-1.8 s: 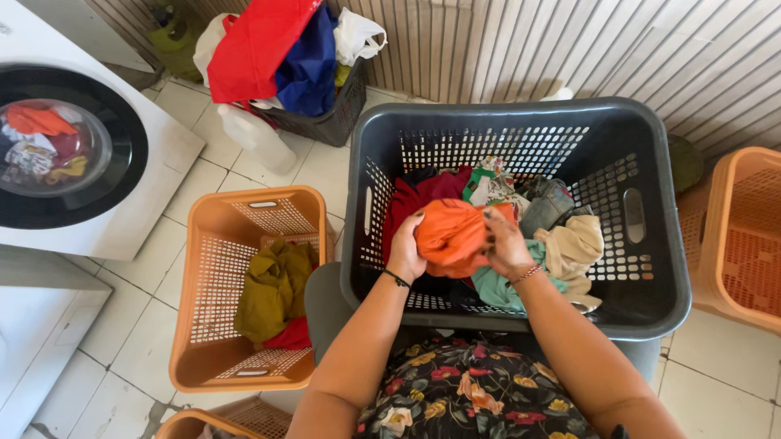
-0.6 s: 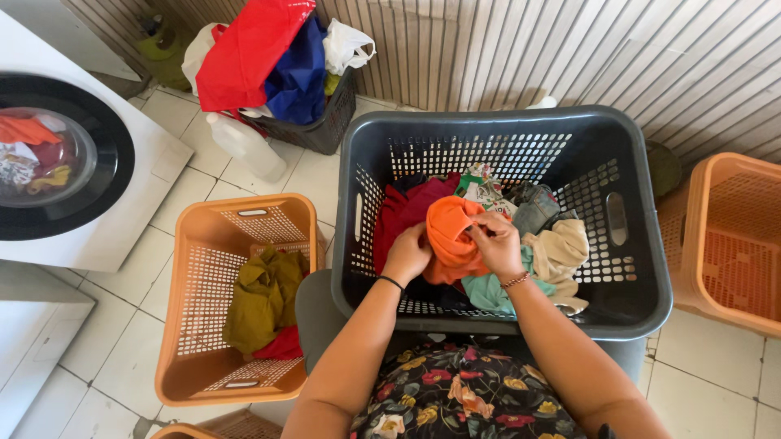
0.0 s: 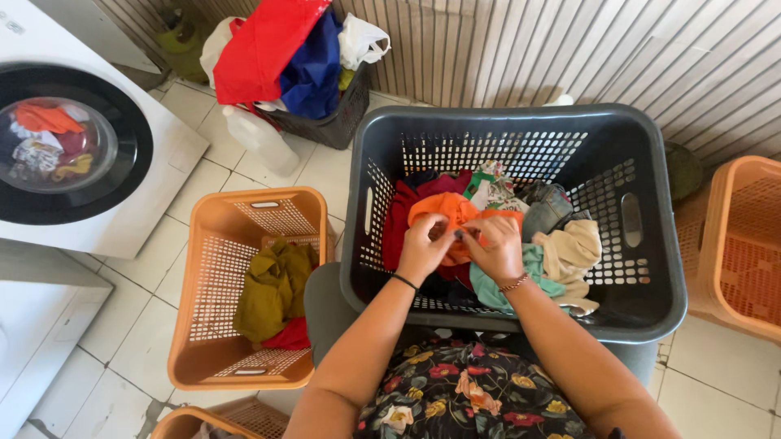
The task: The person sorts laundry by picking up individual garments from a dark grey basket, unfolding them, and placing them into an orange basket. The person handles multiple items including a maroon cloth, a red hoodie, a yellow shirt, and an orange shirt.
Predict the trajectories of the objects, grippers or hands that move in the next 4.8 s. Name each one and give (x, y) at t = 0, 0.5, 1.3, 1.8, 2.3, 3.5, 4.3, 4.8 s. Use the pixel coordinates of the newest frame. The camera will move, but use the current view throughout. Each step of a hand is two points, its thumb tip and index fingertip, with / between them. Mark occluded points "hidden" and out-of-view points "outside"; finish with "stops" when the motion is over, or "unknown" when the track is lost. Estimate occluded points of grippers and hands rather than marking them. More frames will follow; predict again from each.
left hand: (453, 231)/(445, 222) (427, 217)/(425, 217) (455, 252)/(450, 223) (453, 235)/(446, 230) (426, 214)/(432, 216) (444, 233)/(441, 222) (429, 215)/(438, 218) (428, 214)/(432, 223)
right hand: (465, 234)/(469, 227) (486, 217)/(489, 211) (483, 223)/(480, 220) (469, 231)/(465, 226) (460, 241)/(454, 222) (472, 224)/(465, 221) (453, 243)/(447, 235) (464, 233)/(466, 216)

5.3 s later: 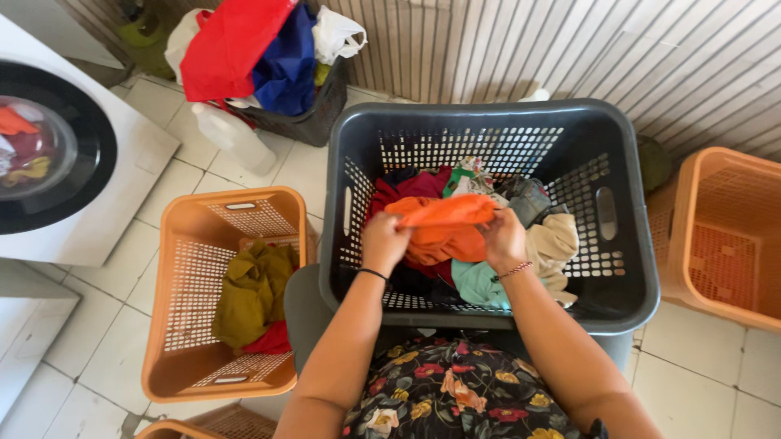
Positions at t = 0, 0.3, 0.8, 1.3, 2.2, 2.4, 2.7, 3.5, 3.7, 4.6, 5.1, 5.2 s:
orange shirt: (441, 226) (443, 227) (440, 226) (441, 224) (455, 217) (473, 208) (473, 205) (460, 198) (503, 204) (240, 285) stops
maroon garment: (421, 185) (421, 185) (421, 185) (421, 185) (421, 185) (421, 185) (421, 185) (421, 185) (421, 185) (421, 185) (421, 185) (407, 204)
left hand: (414, 228)/(405, 215) (426, 234)/(423, 214) (423, 225)/(422, 215) (424, 225)/(423, 213) (422, 235)/(398, 205) (428, 232)/(423, 218) (391, 203)/(397, 197) (372, 216)/(342, 193) (449, 260)/(431, 205) (247, 263)/(194, 243) (395, 257)/(388, 213) (396, 257)/(389, 215)
right hand: (493, 212)/(485, 208) (474, 217)/(461, 208) (451, 232)/(452, 219) (447, 238)/(450, 226) (485, 208)/(481, 202) (515, 196)/(503, 183) (541, 192)/(541, 180) (504, 192)/(494, 190) (509, 201)/(500, 206) (438, 208)/(431, 204) (432, 232)/(431, 210) (441, 232)/(442, 217)

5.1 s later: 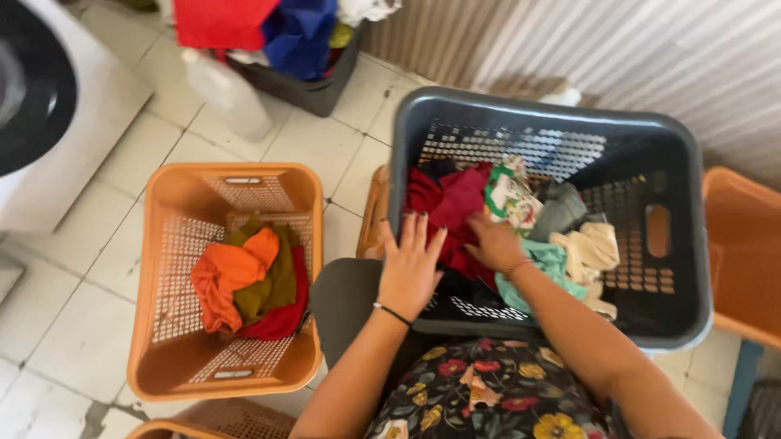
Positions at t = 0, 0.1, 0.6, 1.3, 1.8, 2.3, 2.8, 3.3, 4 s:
maroon garment: (456, 212) (460, 214) (595, 203) (610, 234) (529, 225) (520, 231) (512, 228) (525, 228) (533, 239)
left hand: (448, 272)/(447, 224) (448, 272)/(447, 226) (468, 275)/(452, 212) (482, 171)/(485, 159) (418, 171)/(413, 157) (498, 238)/(489, 229) (499, 250)/(490, 235) (505, 261)/(499, 218) (454, 205)/(459, 207)
right hand: (468, 240)/(468, 216) (471, 238)/(473, 223) (611, 185)/(598, 158) (621, 189)/(623, 168) (531, 270)/(522, 246) (531, 251)/(524, 244) (516, 224)/(507, 219) (506, 240)/(501, 230) (521, 231)/(526, 216)

